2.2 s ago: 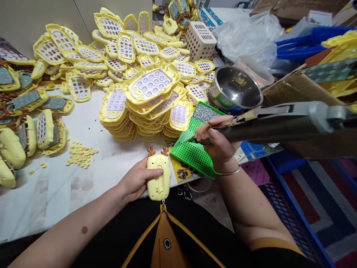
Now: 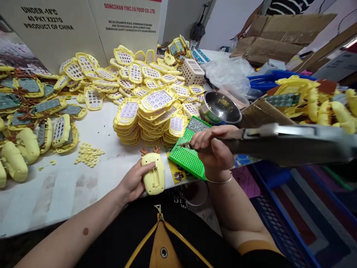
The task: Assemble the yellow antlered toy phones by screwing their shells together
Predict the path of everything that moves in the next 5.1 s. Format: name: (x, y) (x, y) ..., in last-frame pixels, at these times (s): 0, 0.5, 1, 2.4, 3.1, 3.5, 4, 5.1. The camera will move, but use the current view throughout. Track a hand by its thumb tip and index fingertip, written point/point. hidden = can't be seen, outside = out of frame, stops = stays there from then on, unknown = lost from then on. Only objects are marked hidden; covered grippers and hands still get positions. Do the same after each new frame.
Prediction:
grey electric screwdriver: (279, 144) (227, 129) (246, 138) (239, 192) (229, 130) (228, 131) (234, 135) (218, 207)
left hand: (159, 164)/(157, 156) (160, 163)/(160, 154) (158, 162)/(157, 154) (162, 165)/(157, 155) (161, 163)/(157, 154) (161, 164)/(156, 154) (157, 162)/(150, 151) (155, 163)/(152, 157)
right hand: (211, 142)/(214, 137) (195, 133)/(197, 129) (202, 139)/(203, 135) (197, 199)/(196, 193) (195, 134)/(196, 130) (195, 135)/(197, 131) (201, 136)/(202, 133) (160, 204)/(164, 202)

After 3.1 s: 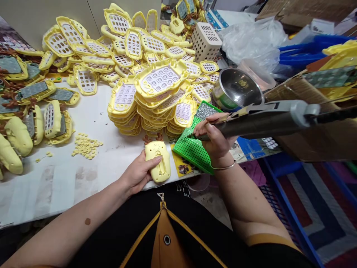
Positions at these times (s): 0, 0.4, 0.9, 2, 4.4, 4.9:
yellow antlered toy phone: (157, 161) (157, 160) (154, 161) (153, 162) (122, 159) (121, 158)
grey electric screwdriver: (257, 121) (251, 121) (243, 126) (236, 196) hidden hidden
left hand: (163, 158)/(159, 146) (163, 158)/(158, 146) (158, 157)/(152, 142) (157, 157)/(154, 149) (123, 152)/(125, 148) unknown
right hand: (207, 125)/(208, 120) (207, 126)/(209, 121) (215, 128)/(216, 124) (161, 215)/(166, 215) outside outside

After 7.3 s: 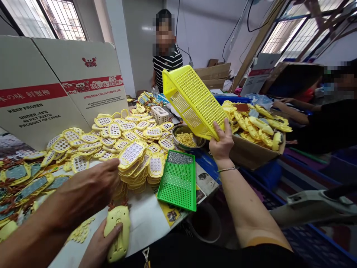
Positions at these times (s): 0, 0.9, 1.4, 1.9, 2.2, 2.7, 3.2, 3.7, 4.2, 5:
yellow antlered toy phone: (117, 232) hidden hidden (117, 228) (119, 233) (116, 241) (128, 247) (137, 242) (149, 248) (140, 238)
yellow plastic basket: (194, 102) (198, 80) (184, 98) (140, 110) (140, 110) (140, 110) (140, 110) (140, 110) hidden hidden
right hand: (214, 138)/(212, 124) (203, 114)/(209, 106) (195, 108)/(196, 109) (189, 105)/(192, 103) (178, 113)/(179, 105) (131, 247)/(133, 222) (136, 258)/(130, 250) (164, 250)/(157, 238) (171, 250)/(166, 246) (151, 248)/(145, 229)

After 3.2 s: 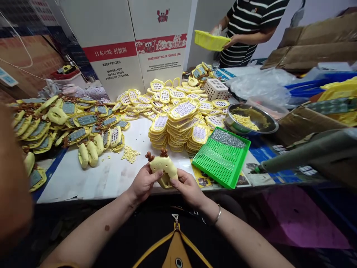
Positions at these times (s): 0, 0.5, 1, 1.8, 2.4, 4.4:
yellow antlered toy phone: (164, 170) (169, 173) (178, 182) (171, 174) (162, 172) (8, 206)
left hand: (164, 169)/(164, 162) (172, 163)/(172, 162) (183, 182)/(180, 171) (174, 168)/(172, 164) (162, 163)/(161, 160) outside
right hand: (170, 178)/(163, 175) (193, 187)/(186, 180) (198, 193)/(191, 190) (179, 183)/(175, 173) (174, 182)/(170, 181) (174, 181)/(157, 180)

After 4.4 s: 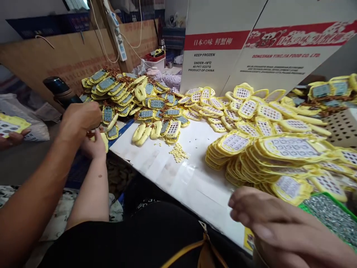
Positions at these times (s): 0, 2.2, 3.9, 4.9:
open antlered phone shell with grey keypad: hidden (200, 171) (187, 169) (187, 169)
left hand: (98, 132)/(96, 135) (207, 139)/(208, 141) (186, 164)/(188, 160) unknown
right hand: (272, 251)/(254, 236) (212, 181)/(205, 182) (190, 173)/(193, 180) (192, 171)/(194, 171)

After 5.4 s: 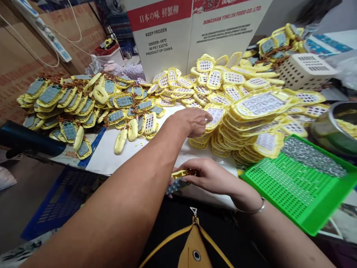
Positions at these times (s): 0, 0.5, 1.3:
open antlered phone shell with grey keypad: (177, 181) (159, 172) (132, 159)
right hand: (182, 178)/(178, 177) (196, 158)/(194, 157) (181, 158)/(175, 150)

